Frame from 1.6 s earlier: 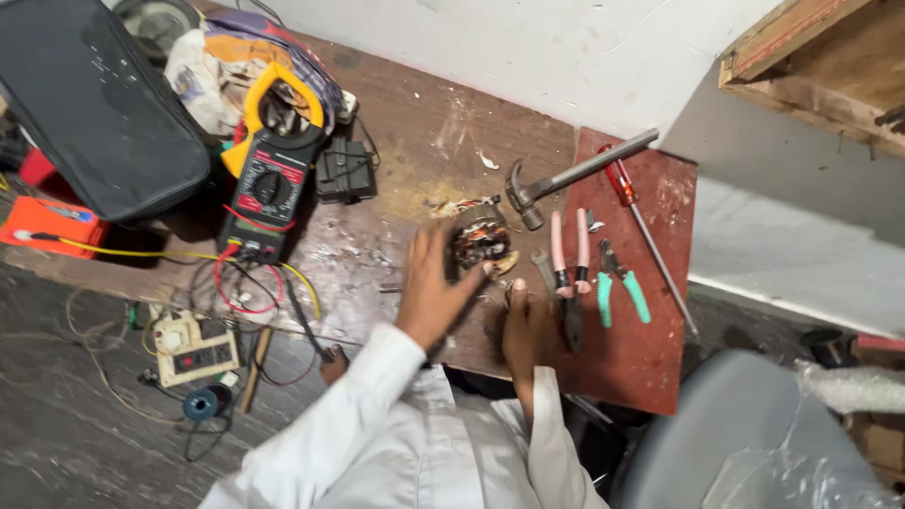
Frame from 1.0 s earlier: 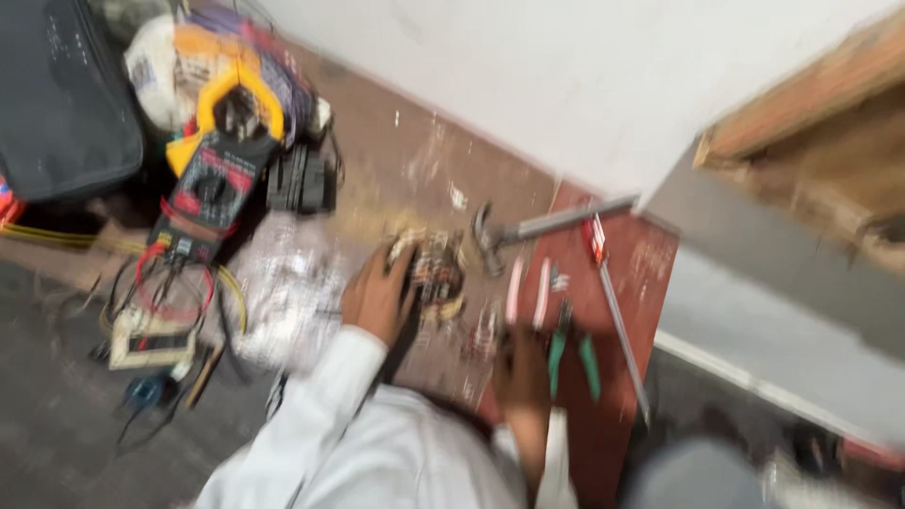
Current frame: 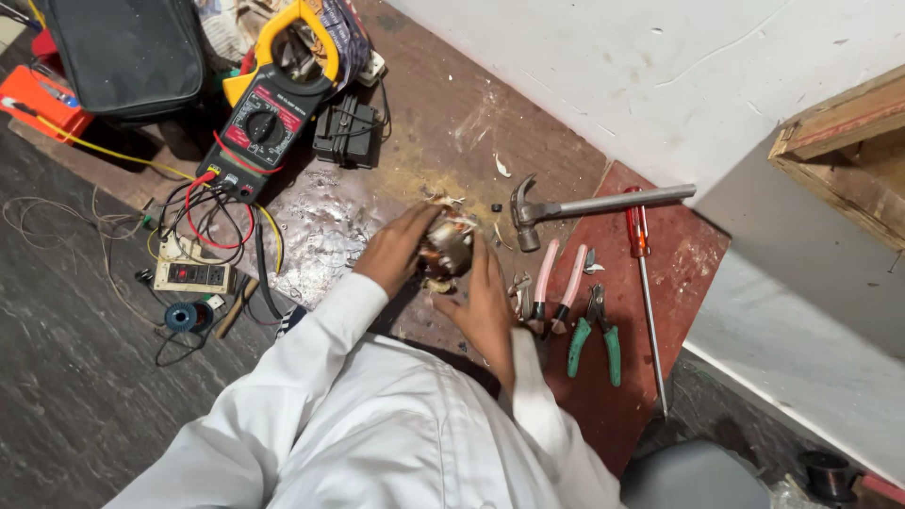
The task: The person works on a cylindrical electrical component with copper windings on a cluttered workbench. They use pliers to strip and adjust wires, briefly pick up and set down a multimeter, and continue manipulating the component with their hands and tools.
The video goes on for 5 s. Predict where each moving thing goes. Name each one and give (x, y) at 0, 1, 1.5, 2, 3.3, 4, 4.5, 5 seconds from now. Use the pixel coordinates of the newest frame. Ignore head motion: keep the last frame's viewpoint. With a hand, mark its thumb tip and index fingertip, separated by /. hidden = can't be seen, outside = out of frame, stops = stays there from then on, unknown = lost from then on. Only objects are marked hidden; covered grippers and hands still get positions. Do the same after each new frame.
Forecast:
left hand: (420, 252)/(442, 203) (449, 246)/(444, 200) (419, 264)/(420, 199) (405, 272)/(396, 202) (433, 276)/(418, 216) (433, 279)/(417, 228) (428, 275)/(412, 233) (432, 274)/(411, 235)
right hand: (430, 299)/(481, 234) (508, 294)/(530, 270) (523, 282)/(531, 266) (516, 255)/(521, 240) (445, 278)/(468, 235) (454, 270)/(467, 237) (456, 271)/(465, 238) (460, 265)/(463, 231)

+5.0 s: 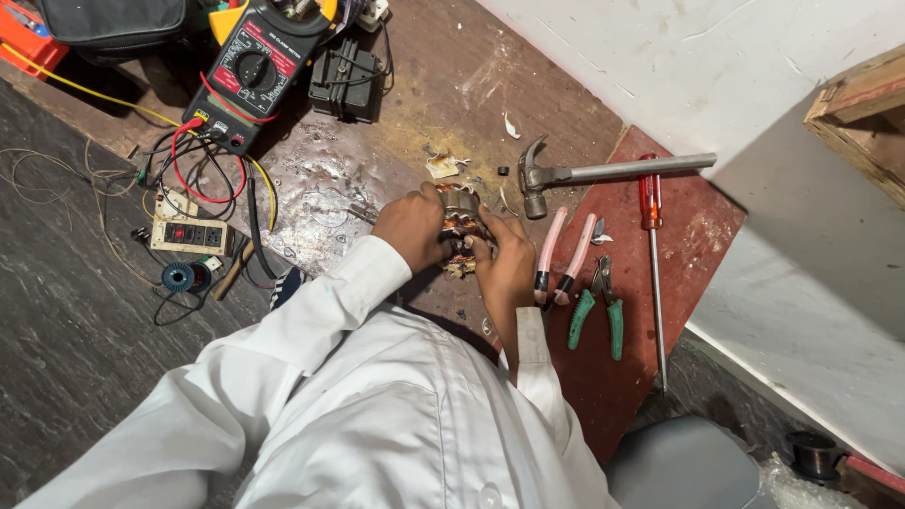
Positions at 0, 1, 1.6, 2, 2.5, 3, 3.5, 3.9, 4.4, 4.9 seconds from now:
left hand: (444, 250)/(425, 206) (440, 255)/(429, 201) (442, 254)/(431, 201) (447, 252)/(431, 206) (454, 252)/(427, 205) (460, 243)/(431, 204) (460, 242)/(431, 200) (474, 232)/(423, 195) (476, 245)/(453, 160) (454, 268)/(473, 171)
right hand: (476, 243)/(483, 208) (457, 251)/(485, 192) (454, 255)/(482, 185) (453, 254)/(482, 196) (464, 246)/(489, 202) (520, 265)/(524, 243) (558, 301)/(570, 287) (560, 298)/(575, 288) (587, 297)/(599, 292) (615, 311)/(640, 299)

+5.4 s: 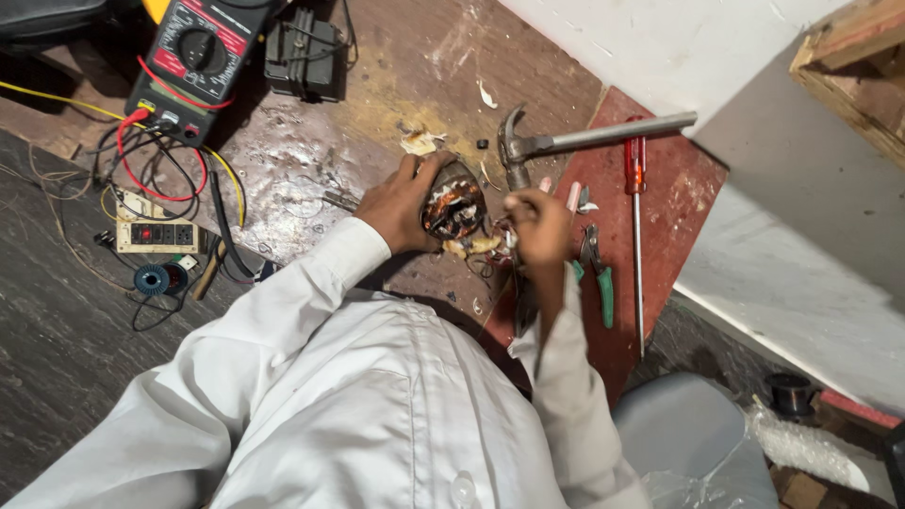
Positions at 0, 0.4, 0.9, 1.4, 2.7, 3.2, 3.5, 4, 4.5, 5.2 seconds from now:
cylindrical motor stator with copper windings: (452, 201) (453, 199) (456, 196) (463, 189) (490, 199) (484, 215) (477, 229) (460, 213) (455, 213) (454, 207)
bunch of red and white wire scraps: (499, 252) (526, 241) hidden hidden hidden hidden hidden hidden hidden hidden
left hand: (433, 258)/(451, 155) (431, 251)/(449, 150) (427, 249)/(438, 148) (429, 244)/(444, 138) (457, 243)/(476, 164) (476, 255)/(495, 205) (476, 271)/(489, 222) (461, 194)/(454, 204) (438, 204)/(434, 208) (435, 209)/(426, 205)
right hand: (514, 201)/(517, 195) (516, 253)/(542, 227) (487, 240)/(490, 222) (539, 352)/(536, 363) (621, 318)/(650, 267) unknown

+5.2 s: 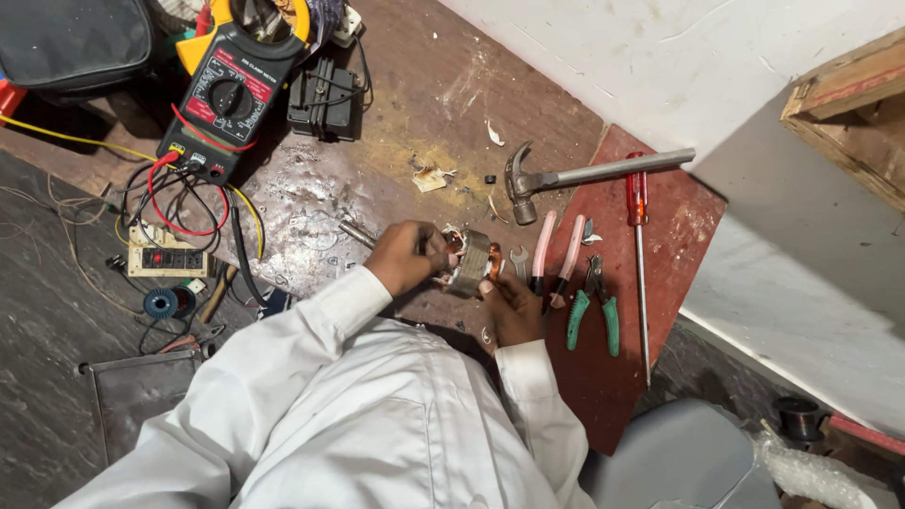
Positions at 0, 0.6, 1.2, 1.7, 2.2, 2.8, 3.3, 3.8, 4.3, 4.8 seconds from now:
cylindrical motor stator with copper windings: (471, 263) (460, 250) (437, 236) (444, 269) (462, 347) stops
black and yellow clamp multimeter with leads: (233, 88) (233, 88) (229, 108) (403, 142) (639, 138) (860, 152) outside hidden hidden hidden
left hand: (447, 257)/(438, 252) (437, 237)/(427, 243) (272, 185)/(191, 124) (445, 274)/(377, 195) (500, 308)/(485, 259) (495, 411)/(477, 380) (502, 317)/(502, 264) (560, 288)/(489, 139) (547, 322)/(546, 329) (153, 233)/(196, 302)
right hand: (483, 285)/(481, 276) (480, 276)/(478, 261) (460, 270)/(473, 246) (446, 201)/(434, 168) (642, 135)/(605, 106) outside outside outside outside unknown

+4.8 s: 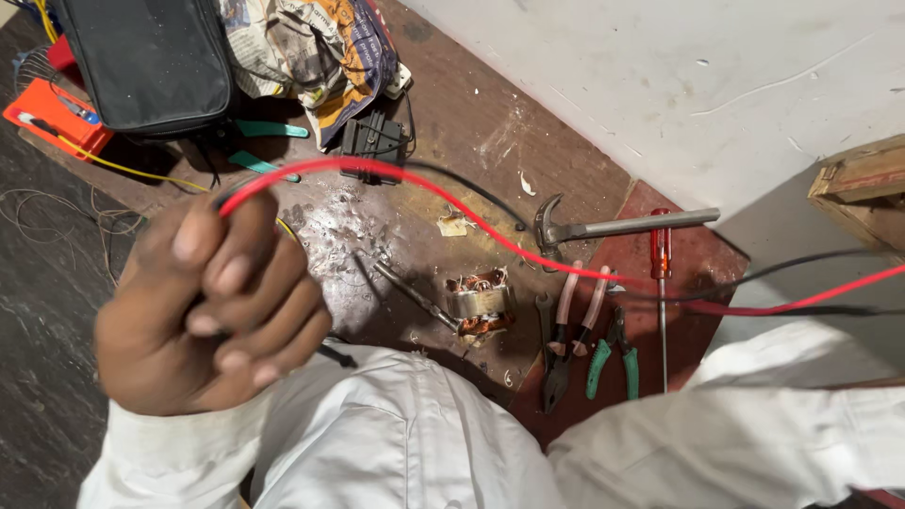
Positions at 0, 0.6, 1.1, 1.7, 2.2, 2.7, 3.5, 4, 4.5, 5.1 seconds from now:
black and yellow clamp multimeter with leads: hidden (580, 181) (532, 245) (523, 212) (652, 223) (772, 237) (408, 207) (282, 158) (170, 71) outside
left hand: (197, 228)/(225, 292) (525, 190)/(505, 145) (493, 182)/(517, 148) (458, 180)/(458, 125) (461, 246)/(426, 241) (410, 222)/(422, 227) (446, 268)/(383, 164) (356, 180)/(286, 105) unknown

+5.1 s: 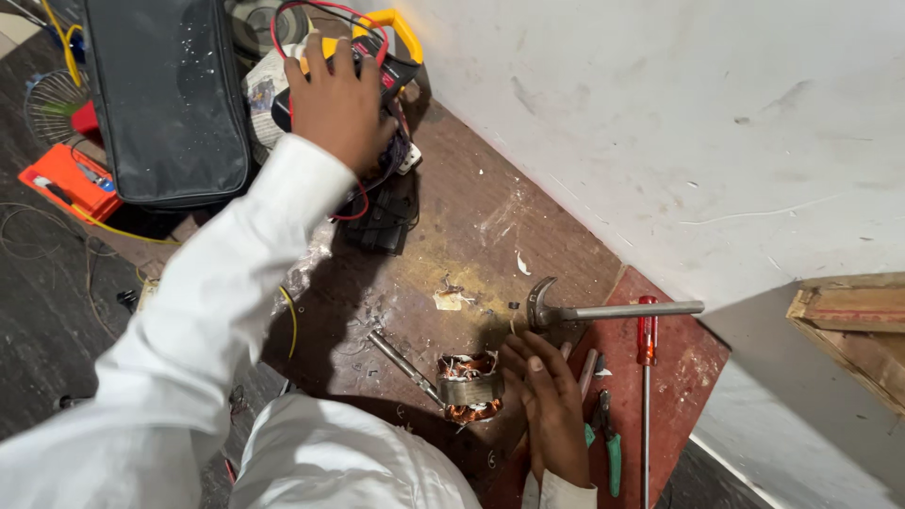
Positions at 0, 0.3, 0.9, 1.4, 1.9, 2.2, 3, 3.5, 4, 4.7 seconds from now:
cylindrical motor stator with copper windings: (470, 386) (470, 386) (469, 373) (480, 355) (476, 350) (476, 349) (477, 334) (480, 336) (472, 337) (476, 314)
black and yellow clamp multimeter with leads: (346, 73) (382, 63) stops
left hand: (394, 127)/(376, 63) (480, 338)/(478, 293) (468, 351)/(448, 352) (465, 335)/(448, 340) (473, 319)/(451, 332) (467, 326)/(456, 322) (475, 295)/(458, 302) (465, 296)/(454, 317) (467, 286)/(445, 309) (471, 268)/(470, 284)
right hand: (536, 357)/(526, 336) (536, 365)/(546, 337) (487, 379)/(502, 375) (487, 378)/(513, 343) (496, 355)/(489, 353) (496, 360)/(490, 358) (511, 327)/(491, 344) (511, 327)/(491, 334) (517, 325)/(499, 333) (473, 358)/(481, 330)

